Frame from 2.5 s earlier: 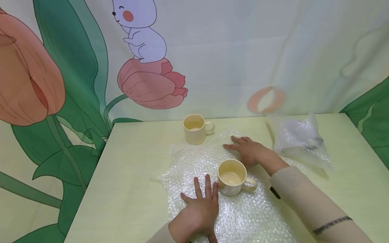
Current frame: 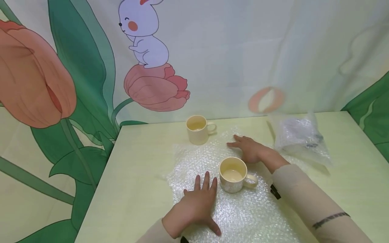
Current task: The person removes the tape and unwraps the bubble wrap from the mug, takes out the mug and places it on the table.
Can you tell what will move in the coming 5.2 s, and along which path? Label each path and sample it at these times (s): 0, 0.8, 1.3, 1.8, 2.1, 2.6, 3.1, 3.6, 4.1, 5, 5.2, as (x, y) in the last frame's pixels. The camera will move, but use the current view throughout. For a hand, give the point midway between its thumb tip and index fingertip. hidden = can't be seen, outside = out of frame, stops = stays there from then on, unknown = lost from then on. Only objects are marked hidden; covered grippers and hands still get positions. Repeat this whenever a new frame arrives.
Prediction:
right hand: (223, 150) (237, 164) (245, 169) stops

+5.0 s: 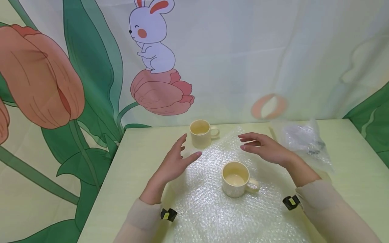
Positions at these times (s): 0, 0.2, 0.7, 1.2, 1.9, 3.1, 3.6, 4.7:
cream yellow mug: (235, 179) (235, 179) (235, 179) (235, 179) (235, 179) (230, 173) (214, 167) (181, 151)
left hand: (190, 140) (191, 141) (206, 149) (221, 162) (228, 170) (224, 170) (211, 163) (182, 146)
right hand: (231, 140) (229, 141) (228, 151) (230, 163) (231, 176) (224, 170) (211, 164) (185, 150)

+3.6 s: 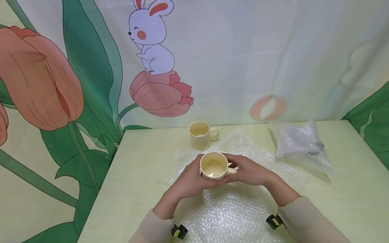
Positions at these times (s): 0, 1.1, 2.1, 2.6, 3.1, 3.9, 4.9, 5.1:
cream yellow mug: (214, 168) (181, 153) (165, 138) (165, 137) (166, 139) stops
left hand: (211, 165) (182, 148) (169, 135) (168, 133) (168, 134) (168, 135) (164, 132) (165, 133)
right hand: (210, 165) (184, 151) (183, 146) stops

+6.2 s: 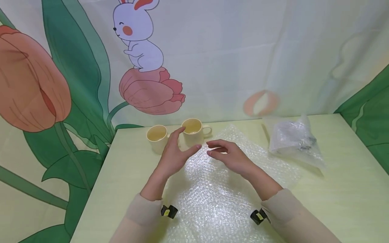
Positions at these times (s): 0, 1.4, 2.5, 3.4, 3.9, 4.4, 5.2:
left hand: (188, 134) (240, 137) (261, 133) (268, 138) (269, 139) (269, 138) (266, 133)
right hand: (202, 146) (255, 137) (291, 129) (290, 129) (289, 129) (289, 130) (288, 125)

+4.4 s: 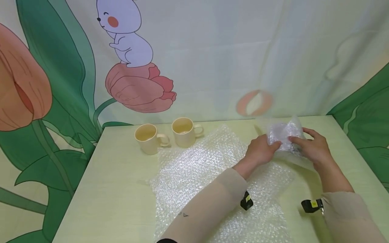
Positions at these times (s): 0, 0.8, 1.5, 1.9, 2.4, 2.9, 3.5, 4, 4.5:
bubble-wrapped mug: (285, 138) (284, 133) (267, 140) (253, 149) (241, 159) (227, 170) (218, 176) stops
left hand: (262, 138) (258, 134) (244, 144) (232, 154) (221, 162) (211, 172) (204, 177) (203, 175) (207, 176)
right hand: (281, 130) (281, 126) (265, 132) (251, 140) (239, 148) (228, 155) (220, 160) stops

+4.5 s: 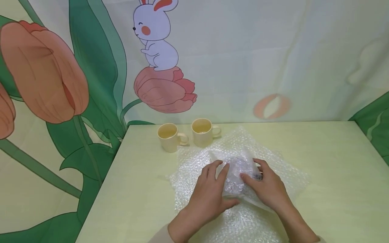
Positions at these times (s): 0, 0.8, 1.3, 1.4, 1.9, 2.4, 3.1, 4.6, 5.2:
left hand: (224, 174) (223, 169) (230, 166) (232, 165) (239, 164) (237, 163) (240, 163) (233, 156) (220, 152)

